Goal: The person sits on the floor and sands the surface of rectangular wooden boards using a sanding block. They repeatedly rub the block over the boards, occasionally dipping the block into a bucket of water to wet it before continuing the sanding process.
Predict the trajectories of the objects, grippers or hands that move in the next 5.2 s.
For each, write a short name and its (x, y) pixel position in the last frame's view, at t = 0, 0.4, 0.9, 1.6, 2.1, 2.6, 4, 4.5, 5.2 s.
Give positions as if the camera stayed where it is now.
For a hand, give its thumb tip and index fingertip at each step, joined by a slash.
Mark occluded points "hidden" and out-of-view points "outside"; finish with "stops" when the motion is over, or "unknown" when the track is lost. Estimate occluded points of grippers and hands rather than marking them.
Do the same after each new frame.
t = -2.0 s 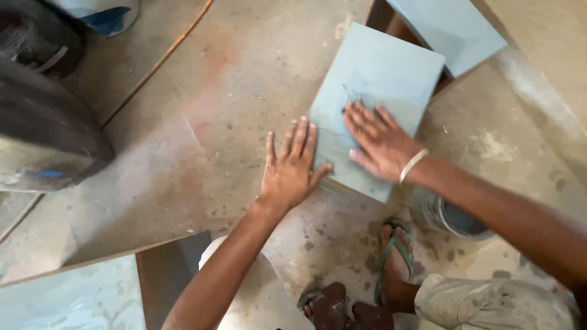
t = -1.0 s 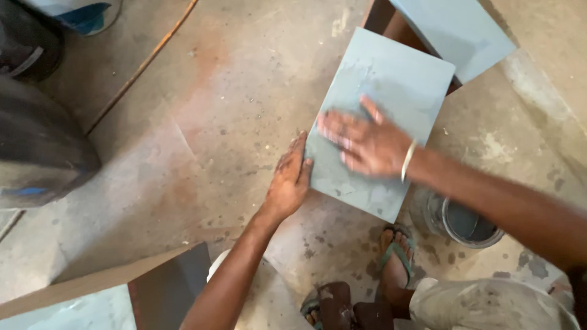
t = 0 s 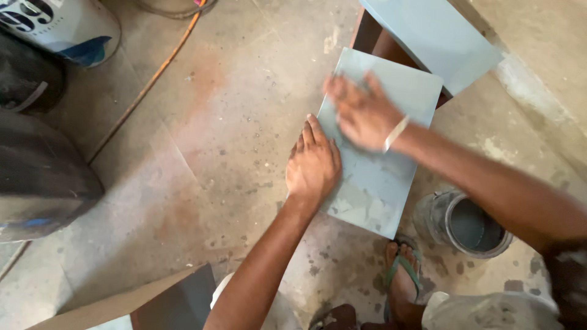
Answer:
blue-grey painted wooden box: (369, 141) (367, 144) (359, 146) (374, 144) (317, 159) (309, 171) (302, 166) (308, 157) (325, 180)
left hand: (334, 142)/(308, 116) (341, 147)/(311, 116) (353, 159)/(329, 119) (419, 233)/(401, 174) (275, 238)/(325, 216) (343, 175)/(325, 135) (337, 168)/(324, 132) (322, 157)/(317, 137) (300, 180)/(297, 154)
right hand: (342, 118)/(327, 83) (336, 117)/(329, 82) (372, 123)/(388, 80) (402, 115)/(415, 71) (374, 190)/(380, 145) (351, 151)/(348, 107) (354, 152)/(357, 111) (347, 188)/(366, 152) (312, 255)/(311, 217)

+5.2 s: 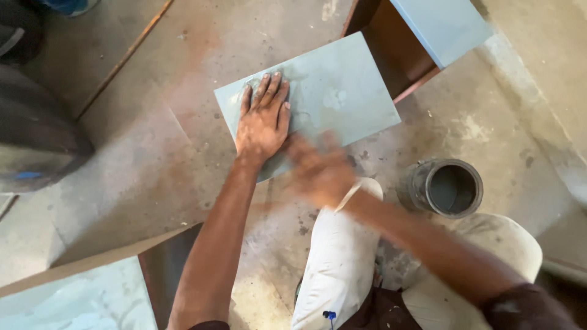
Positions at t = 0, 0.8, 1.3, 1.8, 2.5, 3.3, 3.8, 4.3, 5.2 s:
blue-grey painted wooden box: (308, 106) (310, 116) (308, 127) (317, 121) (318, 118) (312, 122) (311, 122) (304, 120) (299, 115)
small dark sanding pad: hidden (268, 145) hidden hidden (268, 130) hidden hidden hidden hidden
left hand: (285, 105)/(282, 82) (266, 101)/(276, 88) (260, 105)/(261, 90) (262, 109)/(262, 88) (254, 103)/(260, 87) (289, 114)/(284, 98) (298, 119)/(284, 95) (297, 121)/(282, 91) (308, 124)/(281, 88)
right hand: (295, 181)/(295, 144) (285, 195)/(281, 152) (288, 180)/(277, 141) (314, 144)/(313, 98) (276, 182)/(274, 133) (289, 199)/(293, 147) (285, 231)/(281, 183) (325, 204)/(323, 156) (339, 128)/(335, 77)

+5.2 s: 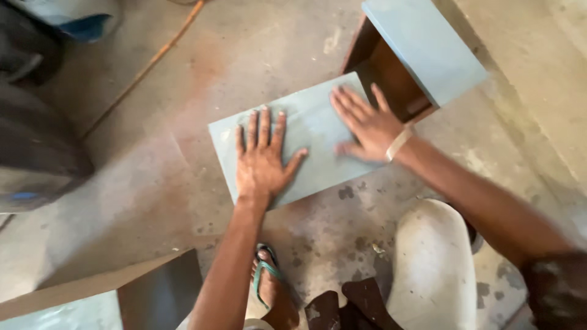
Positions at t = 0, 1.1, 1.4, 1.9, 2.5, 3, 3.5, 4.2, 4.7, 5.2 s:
blue-grey painted wooden box: (299, 140) (311, 139) (325, 141) (320, 143) (332, 129) (335, 131) (333, 139) (330, 138) (331, 130) (330, 132)
small dark sanding pad: hidden hidden hidden (211, 142) (235, 158) (254, 172) hidden hidden hidden hidden
left hand: (307, 151)/(282, 112) (345, 153)/(319, 119) (291, 139)/(255, 111) (274, 125)/(224, 109) (330, 196)/(268, 177) (322, 179)/(254, 166) (312, 159)/(245, 144) (310, 155)/(243, 140) (311, 190)/(249, 176) (314, 196)/(251, 185)
right hand: (339, 155)/(339, 102) (319, 112)/(331, 77) (314, 85)/(315, 60) (329, 76)/(314, 58) (300, 95)/(318, 88) (297, 97)/(316, 90) (296, 98)/(317, 96) (297, 92)/(315, 91) (297, 87)/(318, 90) (295, 87)/(317, 92)

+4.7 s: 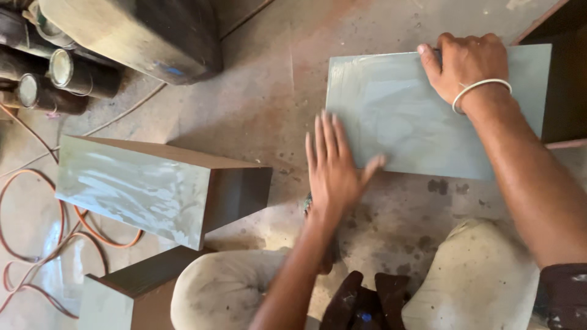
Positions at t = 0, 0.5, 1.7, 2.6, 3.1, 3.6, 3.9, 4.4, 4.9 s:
blue-grey painted wooden box: (435, 112) (433, 113) (428, 106) (439, 118) (438, 120) (437, 120) (429, 118) (441, 113) (418, 124)
small dark sanding pad: hidden hidden (376, 154) hidden hidden hidden (351, 144) (382, 137) (329, 146)
left hand: (381, 161)/(331, 124) (381, 167)/(329, 132) (380, 184)/(379, 147) (395, 100)/(340, 62) (393, 98)/(335, 60) (383, 107)/(343, 65) (387, 193)/(360, 128) (405, 198)/(384, 133) (372, 85)/(370, 56)
right hand: (421, 51)/(444, 62) (419, 51)/(442, 64) (428, 51)/(444, 61) (429, 58)/(445, 68) (428, 58)/(445, 70) (429, 58)/(448, 66) (430, 56)/(448, 71) (443, 54)/(455, 53) (319, 156)/(343, 128)

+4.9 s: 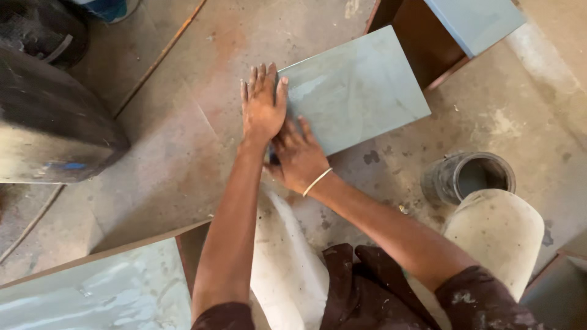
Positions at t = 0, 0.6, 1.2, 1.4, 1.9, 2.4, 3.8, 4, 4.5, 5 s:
blue-grey painted wooden box: (338, 101) (336, 98) (330, 96) (332, 92) (334, 93) (338, 89) (332, 81) (338, 81) (332, 80) (328, 82)
left hand: (287, 86)/(273, 66) (287, 92)/(269, 65) (285, 87)/(263, 64) (285, 83)/(265, 61) (283, 82)/(264, 62) (254, 72)/(266, 63) (227, 78)/(225, 62) (222, 82)/(221, 65) (218, 85)/(218, 68) (223, 85)/(215, 67)
right hand: (273, 169)/(281, 134) (320, 155)/(325, 123) (334, 124)/(367, 76) (292, 177)/(297, 127) (326, 130)/(346, 73) (339, 83)/(361, 39) (334, 54)/(347, 21) (282, 92)/(267, 68) (279, 92)/(261, 71) (287, 82)/(273, 58)

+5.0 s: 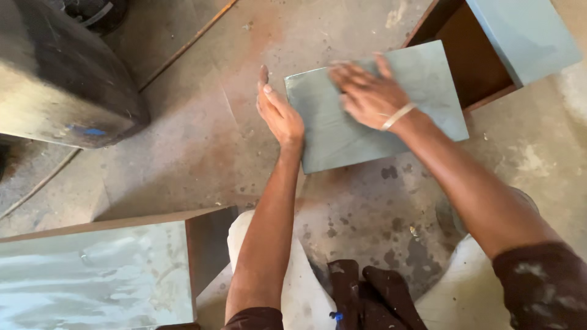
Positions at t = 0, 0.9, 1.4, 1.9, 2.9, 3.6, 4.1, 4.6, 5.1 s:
left hand: (270, 87)/(264, 67) (343, 89)/(312, 58) (374, 111)/(358, 67) (375, 107)/(361, 64) (376, 105)/(364, 64) (369, 84)/(366, 65) (329, 86)/(331, 74) (316, 78)/(328, 71) (297, 73)/(315, 56)
right hand: (332, 98)/(322, 71) (393, 71)/(416, 35) (398, 85)/(418, 41) (394, 93)/(425, 42) (389, 93)/(435, 49) (379, 171)/(416, 113) (362, 126)/(407, 82) (353, 115)/(387, 73) (335, 104)/(352, 71)

